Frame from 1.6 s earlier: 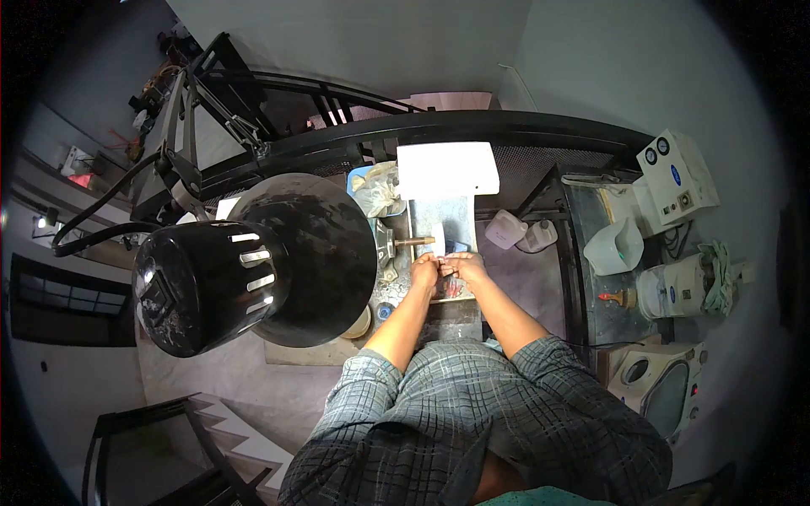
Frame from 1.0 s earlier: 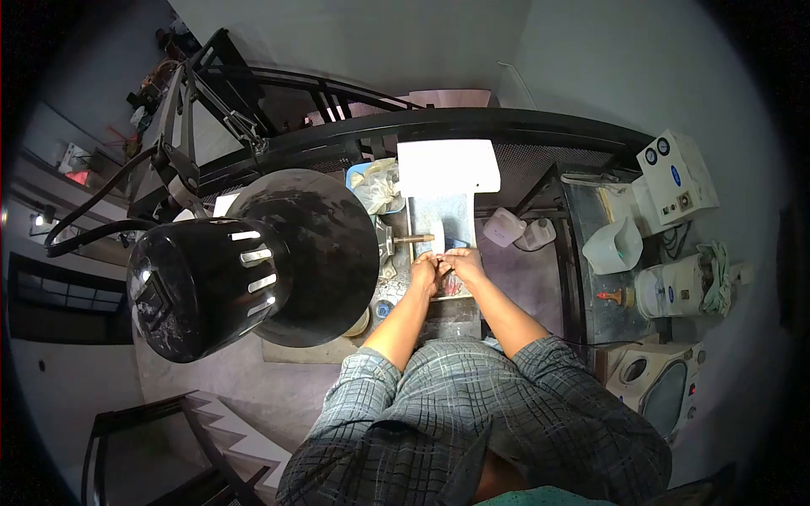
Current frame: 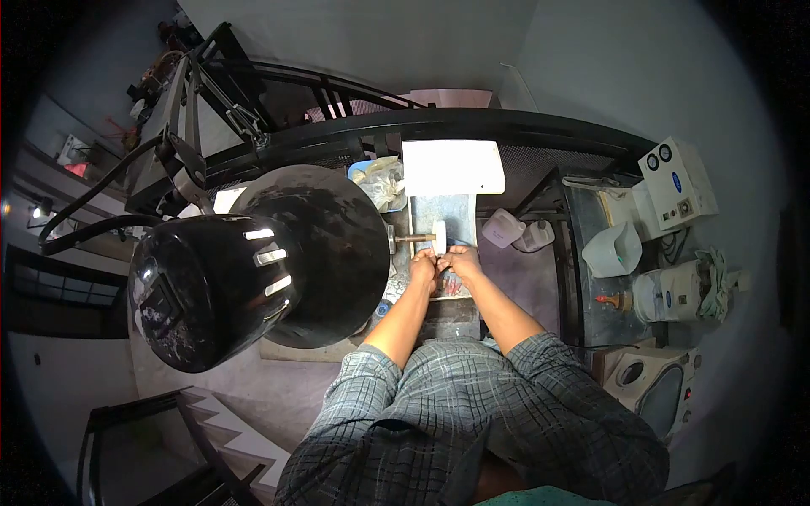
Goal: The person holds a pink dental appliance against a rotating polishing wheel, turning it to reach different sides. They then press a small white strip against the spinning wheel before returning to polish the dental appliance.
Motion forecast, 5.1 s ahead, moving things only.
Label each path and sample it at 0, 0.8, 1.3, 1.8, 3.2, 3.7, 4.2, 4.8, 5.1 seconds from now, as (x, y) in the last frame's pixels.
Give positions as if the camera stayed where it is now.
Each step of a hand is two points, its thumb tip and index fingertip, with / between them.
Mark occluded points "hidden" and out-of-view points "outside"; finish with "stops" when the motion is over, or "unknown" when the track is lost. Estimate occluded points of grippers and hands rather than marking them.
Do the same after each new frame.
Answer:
pink dental appliance: (439, 258) (436, 257) (435, 256) (434, 255) (432, 255) (431, 254) (407, 269) (402, 287) (403, 292)
left hand: (432, 249)/(435, 246) (429, 250)/(436, 250) (429, 246)/(436, 250) (430, 243)/(436, 252) (427, 245)/(431, 251) (425, 245)/(430, 252) (399, 274)/(405, 262) (390, 294)/(399, 282) (390, 299)/(400, 289)
right hand: (442, 250)/(442, 250) (440, 258)/(439, 256) (438, 255)/(439, 254) (436, 254)/(437, 255) (436, 255)/(437, 254) (434, 255)/(434, 254) (419, 270)/(414, 267) (421, 287)/(415, 281) (422, 292)/(416, 285)

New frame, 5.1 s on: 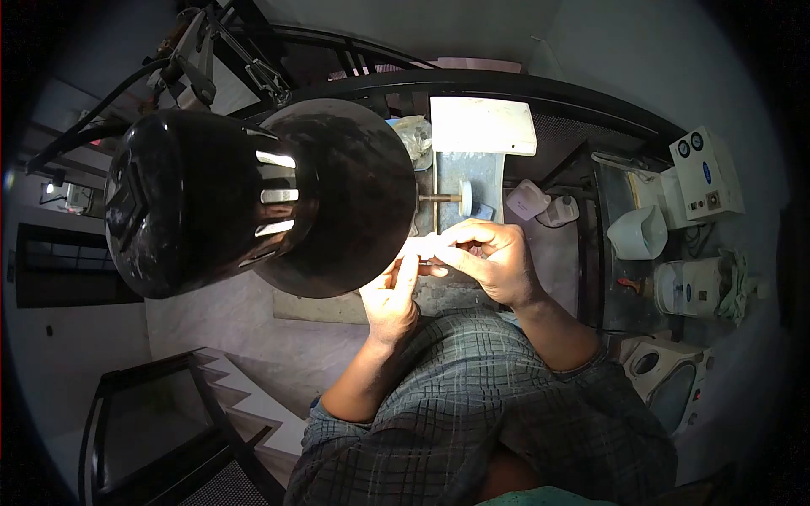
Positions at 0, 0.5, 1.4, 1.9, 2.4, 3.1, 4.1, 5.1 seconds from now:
pink dental appliance: (427, 247) (421, 254) (427, 280) (433, 296) (437, 293) (441, 288) (443, 290) (445, 277)
left hand: (412, 253)/(424, 243) (411, 257)/(422, 250) (422, 277)/(428, 277) (415, 291)/(431, 286) (420, 291)/(435, 287) (423, 291)/(440, 283) (425, 284)/(433, 274) (430, 276)/(433, 268)
right hand: (447, 248)/(442, 241) (449, 256)/(445, 246) (454, 292)/(453, 278) (458, 309)/(456, 290) (463, 306)/(460, 290) (468, 298)/(465, 283) (466, 295)/(465, 279) (466, 280)/(461, 262)

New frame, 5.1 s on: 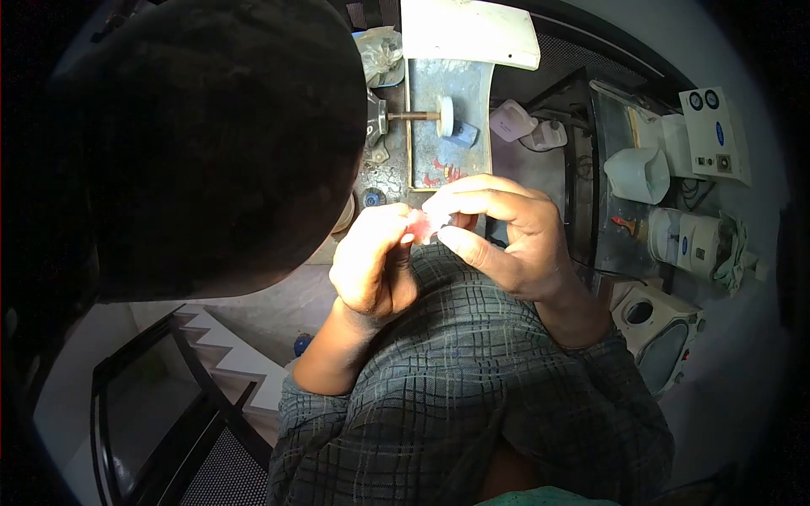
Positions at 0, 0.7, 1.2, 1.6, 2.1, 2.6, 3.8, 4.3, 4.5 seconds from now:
pink dental appliance: (424, 226) (422, 225) (409, 182) (405, 174) (430, 167) (445, 145) stops
left hand: (402, 223)/(405, 214) (403, 223)/(404, 216) (402, 175)/(410, 181) (400, 167)/(407, 171) (422, 160)/(427, 162) (438, 134)/(445, 138) stops
right hand: (454, 231)/(447, 205) (451, 235)/(443, 202) (456, 142)/(462, 116) (456, 139)/(463, 117) (434, 164)/(429, 161) (450, 135)/(448, 140) stops

